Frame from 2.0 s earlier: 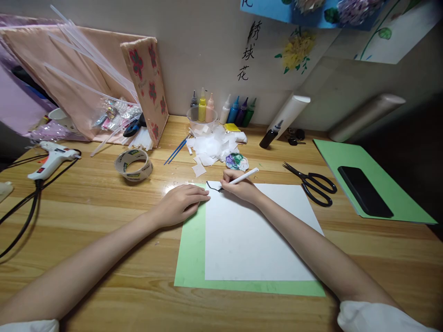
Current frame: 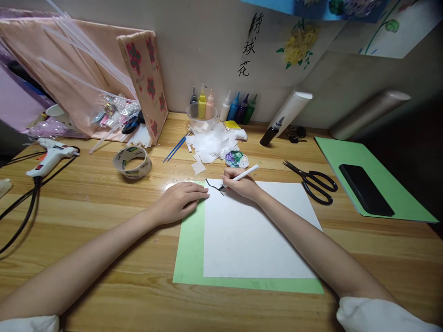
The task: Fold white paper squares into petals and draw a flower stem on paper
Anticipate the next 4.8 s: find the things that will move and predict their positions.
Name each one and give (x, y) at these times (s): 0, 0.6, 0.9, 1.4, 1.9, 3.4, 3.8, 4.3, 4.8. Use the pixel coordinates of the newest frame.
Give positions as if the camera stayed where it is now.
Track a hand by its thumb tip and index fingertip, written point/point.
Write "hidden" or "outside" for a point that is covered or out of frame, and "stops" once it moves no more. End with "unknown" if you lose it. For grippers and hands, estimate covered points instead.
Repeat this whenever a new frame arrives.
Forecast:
right hand: (222, 179)/(231, 185) (224, 179)/(234, 184) (220, 177)/(229, 184) (226, 183)/(235, 185) (222, 178)/(232, 184) (226, 184)/(236, 187) (226, 183)/(236, 186) (226, 184)/(236, 187) (220, 176)/(224, 177)

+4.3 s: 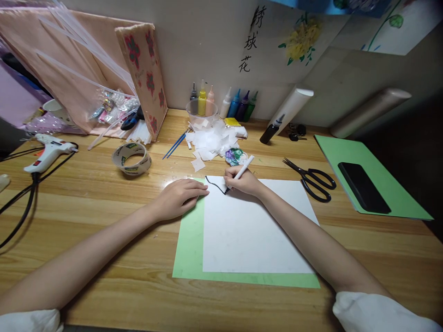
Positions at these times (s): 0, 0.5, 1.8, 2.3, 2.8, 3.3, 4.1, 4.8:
white brush pen with black tip: (239, 174) (239, 173) (227, 166) (226, 166) (227, 167) (229, 167) (230, 166) (234, 167)
right hand: (225, 181)/(235, 184) (219, 173)/(224, 174) (211, 164)/(222, 171) (209, 164)/(220, 169) (212, 166)/(222, 170) (216, 170)/(224, 172) (215, 168)/(225, 171) (221, 171)/(230, 171)

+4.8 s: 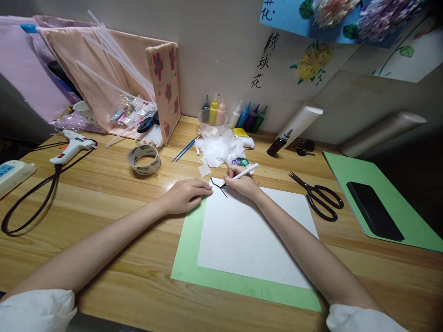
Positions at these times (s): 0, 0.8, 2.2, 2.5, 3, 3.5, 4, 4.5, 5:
white brush pen with black tip: (239, 175) (242, 178) (239, 178) (241, 177) (242, 177) (242, 178) (241, 174) (251, 184) (250, 186)
right hand: (227, 179)/(235, 179) (230, 184)/(239, 182) (223, 179)/(232, 181) (226, 181)/(235, 181) (228, 183)/(238, 183) (230, 186)/(240, 184) (225, 178)/(235, 181) (228, 181)/(236, 182) (231, 183)/(241, 190)

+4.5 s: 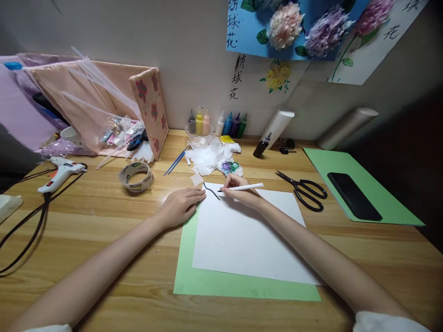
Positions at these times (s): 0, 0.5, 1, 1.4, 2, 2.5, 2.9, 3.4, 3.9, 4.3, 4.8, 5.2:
right hand: (220, 188)/(227, 188) (223, 189)/(233, 195) (223, 190)/(233, 195) (224, 191)/(233, 195) (225, 191)/(234, 196) (224, 190)/(233, 195) (221, 192)/(223, 191) (222, 193)/(224, 193) (226, 195)/(229, 194) (230, 196)/(231, 196) stops

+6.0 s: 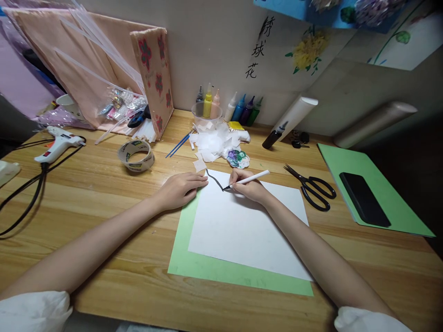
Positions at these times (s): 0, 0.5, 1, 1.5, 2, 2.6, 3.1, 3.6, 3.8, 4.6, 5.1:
white brush pen with black tip: (247, 180) (247, 180) (239, 181) (241, 182) (244, 182) (247, 182) (247, 181) (247, 174) (247, 173) (236, 174) (234, 171)
white paper sheet: (251, 220) (251, 220) (251, 220) (251, 220) (251, 220) (251, 220) (251, 220) (251, 220) (251, 220) (262, 217) (259, 215)
left hand: (194, 189)/(210, 185) (194, 190)/(210, 185) (194, 189)/(210, 185) (194, 189)/(210, 184) (194, 189)/(210, 184) (194, 189)/(209, 185) (194, 189)/(210, 184) (195, 195)/(211, 193) (196, 200)/(212, 196) (203, 207)/(219, 202) (203, 204)/(218, 198)
right hand: (233, 187)/(235, 186) (233, 186)/(236, 186) (225, 183)/(225, 181) (227, 185)/(229, 184) (230, 187)/(231, 186) (233, 189)/(235, 189) (232, 188)/(234, 187) (232, 174)/(236, 177) (233, 173)/(234, 174) (219, 172)/(229, 177) (217, 165)/(227, 174)

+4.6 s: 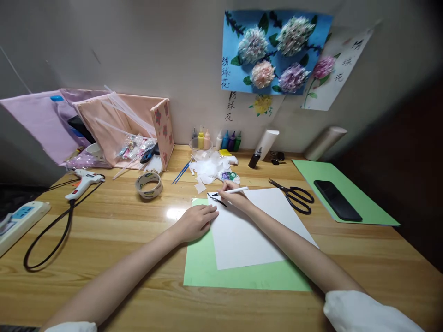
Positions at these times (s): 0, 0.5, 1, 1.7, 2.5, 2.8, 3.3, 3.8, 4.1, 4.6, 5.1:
right hand: (218, 191)/(226, 194) (215, 186)/(224, 192) (219, 190)/(226, 193) (223, 192)/(230, 193) (213, 193)/(217, 193) (214, 194)/(219, 195) (217, 196)/(221, 196) (220, 197)/(224, 196) (223, 199)/(225, 196) stops

